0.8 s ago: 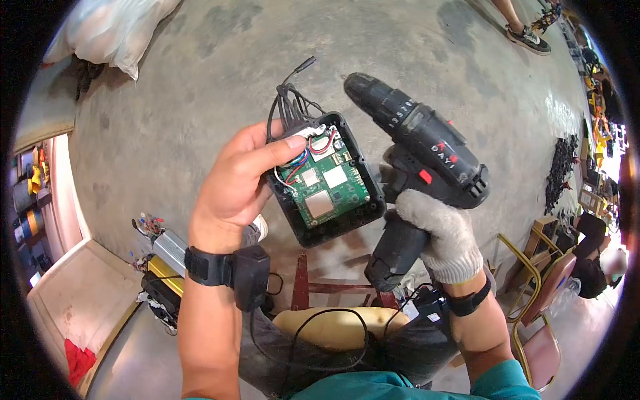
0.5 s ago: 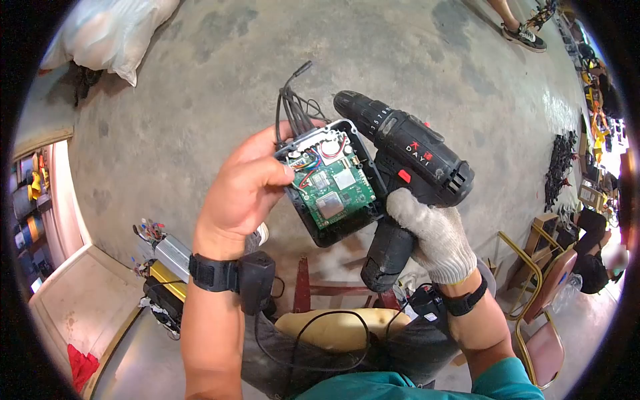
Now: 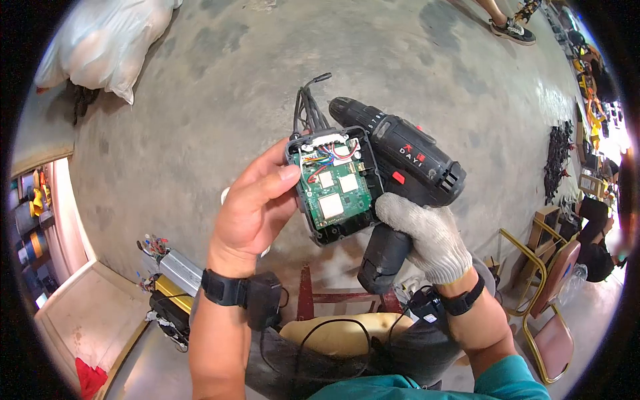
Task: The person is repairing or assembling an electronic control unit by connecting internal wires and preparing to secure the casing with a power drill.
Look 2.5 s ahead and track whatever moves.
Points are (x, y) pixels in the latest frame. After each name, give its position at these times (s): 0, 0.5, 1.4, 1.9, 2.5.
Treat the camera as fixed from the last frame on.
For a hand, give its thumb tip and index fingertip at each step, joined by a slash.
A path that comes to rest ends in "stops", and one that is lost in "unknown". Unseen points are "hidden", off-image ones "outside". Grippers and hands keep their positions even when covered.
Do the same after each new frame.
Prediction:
open black control unit with green circuit board and cables: (335, 186) (301, 171) (186, 146) (197, 150) (210, 147)
black cordless power drill: (402, 167) (403, 165) (311, 232) (310, 227) (324, 214)
left hand: (293, 172)/(318, 139) (279, 168)/(301, 133) (156, 139)/(182, 96) (170, 146)/(193, 100) (183, 140)/(205, 100)
right hand: (379, 205)/(375, 169) (391, 189)/(377, 174) (337, 234)/(331, 212) (322, 244)/(313, 234) (390, 159)/(417, 161)

